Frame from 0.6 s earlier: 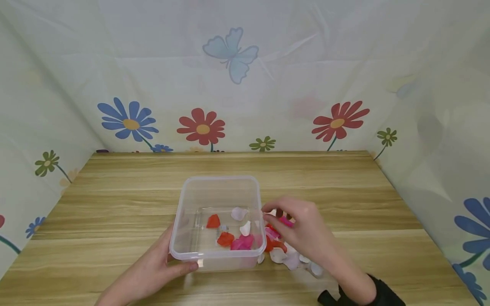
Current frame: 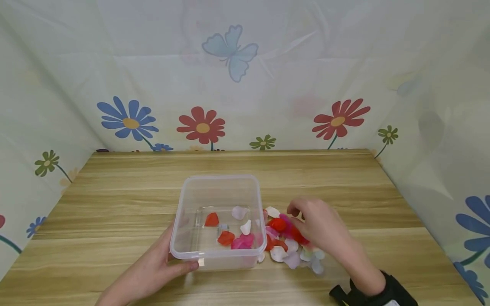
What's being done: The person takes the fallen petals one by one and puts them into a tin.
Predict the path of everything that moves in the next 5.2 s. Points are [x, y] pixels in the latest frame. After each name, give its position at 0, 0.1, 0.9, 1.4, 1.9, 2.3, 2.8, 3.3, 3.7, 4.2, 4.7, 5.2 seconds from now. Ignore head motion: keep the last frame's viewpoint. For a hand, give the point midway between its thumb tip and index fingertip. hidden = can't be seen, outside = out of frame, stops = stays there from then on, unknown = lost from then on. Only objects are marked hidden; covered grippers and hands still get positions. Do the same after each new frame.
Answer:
red petal: [297, 235] [297, 235] [295, 235] [298, 235] [293, 227] [295, 218] [288, 208] [266, 206] [249, 220] [247, 241] stops
right hand: [291, 218] [293, 222] [295, 230] [297, 225] [299, 218] [300, 213] [295, 209] [277, 208] [259, 222] [266, 217] [289, 219] [306, 231]

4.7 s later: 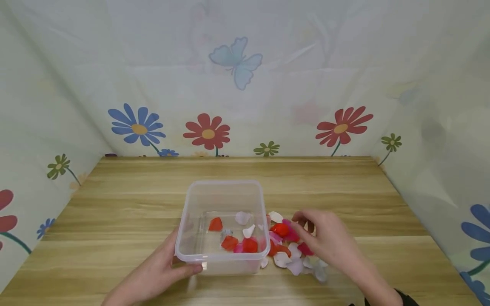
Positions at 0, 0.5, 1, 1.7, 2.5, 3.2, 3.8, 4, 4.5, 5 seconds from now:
magenta petal: [305, 249] [305, 249] [308, 248] [309, 249] [298, 232] [277, 215] [257, 228] [234, 250] stops
right hand: [293, 224] [309, 237] [308, 245] [312, 242] [306, 230] [285, 217] [267, 223] [268, 222] [276, 233] [278, 241]

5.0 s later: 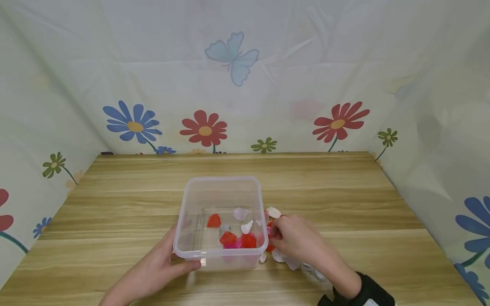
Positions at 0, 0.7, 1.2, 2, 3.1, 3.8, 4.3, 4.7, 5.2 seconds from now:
red petal: [271, 244] [272, 239] [275, 227] [276, 215] [251, 222] [233, 242] stops
right hand: [275, 237] [277, 232] [283, 224] [285, 213] [260, 222] [276, 216] [278, 228] stops

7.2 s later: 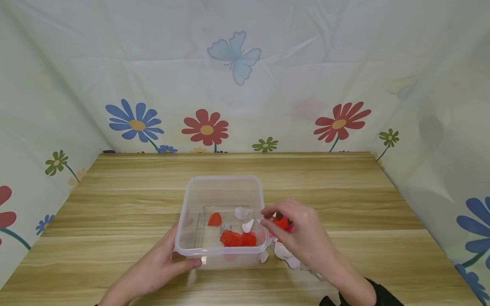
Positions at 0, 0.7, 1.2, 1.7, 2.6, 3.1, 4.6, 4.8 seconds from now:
pink and cream petal: hidden [311, 246] [311, 246] [311, 247] [309, 239] [302, 221] [262, 208] [254, 216]
right hand: [265, 219] [294, 215] [312, 231] [313, 238] [310, 226] [306, 213] [276, 205] [268, 211]

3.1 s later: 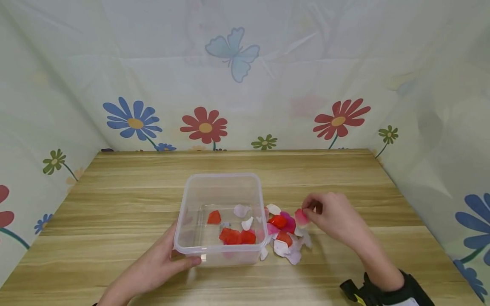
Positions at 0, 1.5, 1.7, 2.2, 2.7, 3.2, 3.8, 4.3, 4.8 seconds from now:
pink and cream petal: [302, 218] [261, 206] [253, 214] [232, 242] stops
bluish-white petals stuck together: hidden hidden hidden hidden [292, 220] [291, 221] [294, 216] [294, 203] [282, 198]
right hand: [305, 211] [276, 203] [267, 209] [273, 203] [294, 208] [293, 216] [297, 211] [298, 202] [287, 198]

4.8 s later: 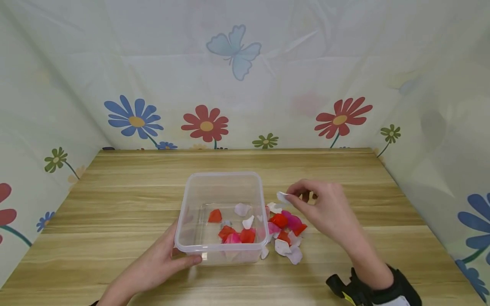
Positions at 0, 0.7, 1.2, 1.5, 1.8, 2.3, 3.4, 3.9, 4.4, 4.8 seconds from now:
bluish-white petals stuck together: [283, 197] [257, 207] [239, 237] stops
pink petal: [292, 221] [292, 221] [292, 221] [292, 221] [292, 221] [292, 221] [292, 221] [294, 218] [293, 208] [284, 195]
right hand: [288, 197] [262, 210] [261, 210] [275, 202] [285, 204] [296, 213] [299, 216] [300, 209] [299, 204] [290, 193]

